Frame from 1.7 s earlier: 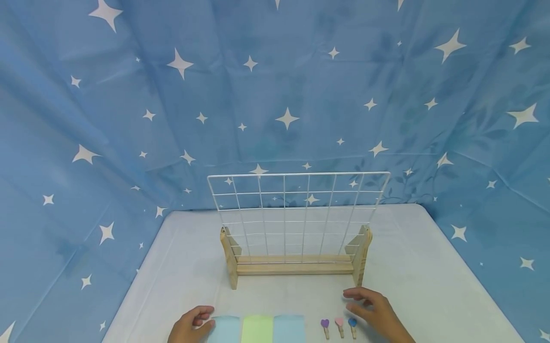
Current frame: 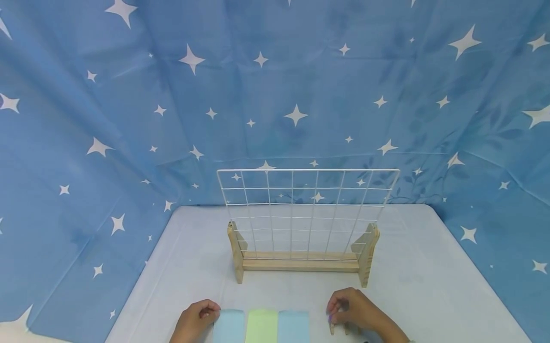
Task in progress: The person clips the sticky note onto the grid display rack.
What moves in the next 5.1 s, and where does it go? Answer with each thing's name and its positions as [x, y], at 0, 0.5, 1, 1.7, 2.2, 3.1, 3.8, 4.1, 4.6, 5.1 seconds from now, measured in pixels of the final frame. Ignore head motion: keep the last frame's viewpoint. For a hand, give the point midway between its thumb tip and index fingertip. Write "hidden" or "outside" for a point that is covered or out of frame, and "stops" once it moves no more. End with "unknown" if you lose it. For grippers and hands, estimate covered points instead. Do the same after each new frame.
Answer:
light blue sticky note: [229, 327] [226, 323] [225, 316] [220, 304] [222, 301] [232, 295] [239, 288] [239, 285] [241, 279] [240, 273]
purple heart clothespin: [331, 323] [330, 310] [334, 299] [332, 283] [329, 277] [324, 258] [319, 251] [317, 249] [313, 246] [309, 242]
left hand: [224, 314] [220, 310] [215, 303] [211, 292] [211, 288] [222, 281] [229, 275] [229, 272] [230, 267] [229, 260]
right hand: [334, 319] [337, 309] [339, 299] [336, 282] [333, 274] [328, 257] [323, 250] [321, 248] [318, 247] [314, 242]

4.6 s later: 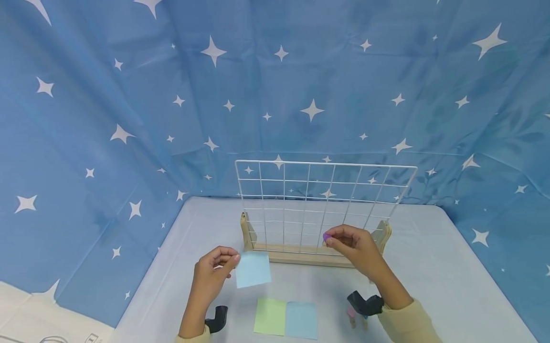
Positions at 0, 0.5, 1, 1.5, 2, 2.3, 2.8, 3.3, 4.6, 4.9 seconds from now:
light blue sticky note: [253, 269] [253, 262] [256, 254] [259, 248] [262, 242] [264, 237] [265, 232] [268, 224] [272, 208] [272, 204]
purple heart clothespin: [326, 240] [322, 236] [319, 231] [315, 228] [314, 225] [313, 221] [312, 216] [309, 212] [298, 199] [295, 196]
left hand: [243, 256] [242, 250] [246, 242] [249, 236] [252, 229] [253, 224] [255, 217] [258, 210] [262, 193] [263, 190]
right hand: [331, 241] [327, 236] [324, 231] [320, 227] [319, 223] [318, 220] [317, 215] [314, 211] [304, 198] [301, 196]

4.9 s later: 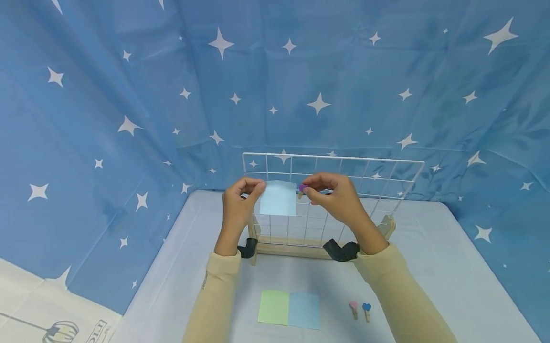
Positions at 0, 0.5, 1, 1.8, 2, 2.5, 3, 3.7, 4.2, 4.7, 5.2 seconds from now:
light blue sticky note: [278, 198] [279, 194] [279, 190] stops
purple heart clothespin: [301, 191] [297, 185] [292, 179] [286, 172] [284, 172] [279, 171] stops
left hand: [269, 184] [269, 180] [268, 177] [269, 175] [269, 175] [270, 175] [269, 175] [266, 177] [266, 180] [270, 189] [270, 198]
right hand: [307, 190] [305, 184] [300, 177] [293, 169] [291, 167] [283, 166] [290, 169] [298, 176] [301, 184] [306, 192] [312, 198]

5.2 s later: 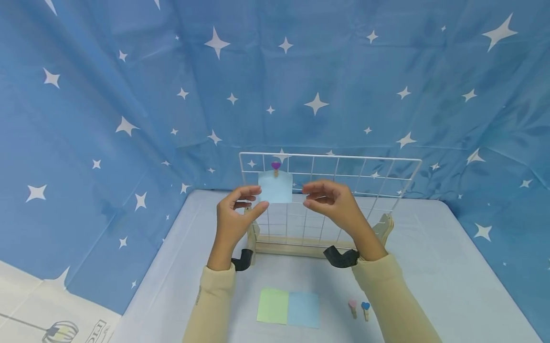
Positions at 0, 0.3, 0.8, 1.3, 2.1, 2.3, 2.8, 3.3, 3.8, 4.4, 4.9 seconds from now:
left hand: [267, 197] [269, 204] [270, 210] [270, 212] [271, 218] [271, 219] [271, 224] [272, 231] [271, 236] [273, 245] [274, 253]
right hand: [309, 197] [316, 202] [325, 208] [330, 212] [341, 221] [344, 223] [350, 228] [355, 235] [358, 241] [360, 248] [360, 257]

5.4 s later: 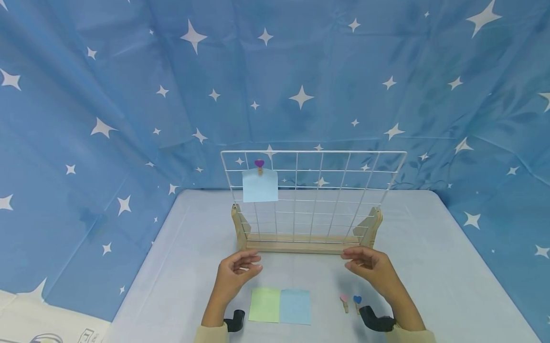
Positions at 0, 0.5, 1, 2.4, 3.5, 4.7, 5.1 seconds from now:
light green sticky note: [265, 305] [265, 305] [265, 305] [265, 305] [265, 305] [263, 283] [267, 277]
pink heart clothespin: [345, 302] [345, 302] [345, 302] [345, 302] [349, 299] [350, 266] [347, 262]
left hand: [263, 261] [262, 267] [260, 272] [255, 291] [258, 292] [253, 271] [256, 266]
right hand: [350, 259] [350, 266] [350, 273] [350, 299] [354, 299] [355, 264] [352, 260]

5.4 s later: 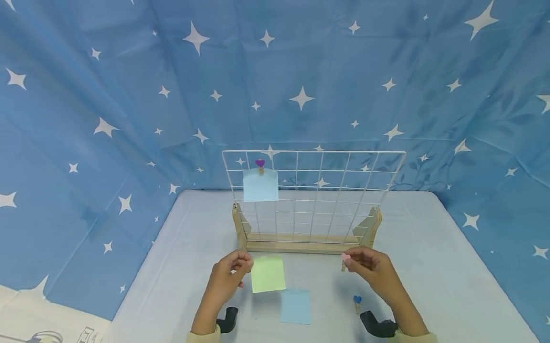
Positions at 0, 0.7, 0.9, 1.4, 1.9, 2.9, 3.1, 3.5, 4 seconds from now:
light green sticky note: [268, 274] [272, 265] [274, 263] [276, 256] [279, 250] [287, 238] [287, 235] [289, 231] [293, 224]
pink heart clothespin: [345, 260] [342, 252] [341, 249] [341, 245] [342, 239] [342, 229] [342, 227] [341, 224] [340, 219]
left hand: [257, 263] [261, 254] [262, 251] [265, 245] [267, 238] [274, 226] [275, 224] [277, 219] [281, 212]
right hand: [349, 259] [346, 251] [346, 248] [345, 244] [345, 239] [346, 228] [346, 227] [344, 222] [343, 217]

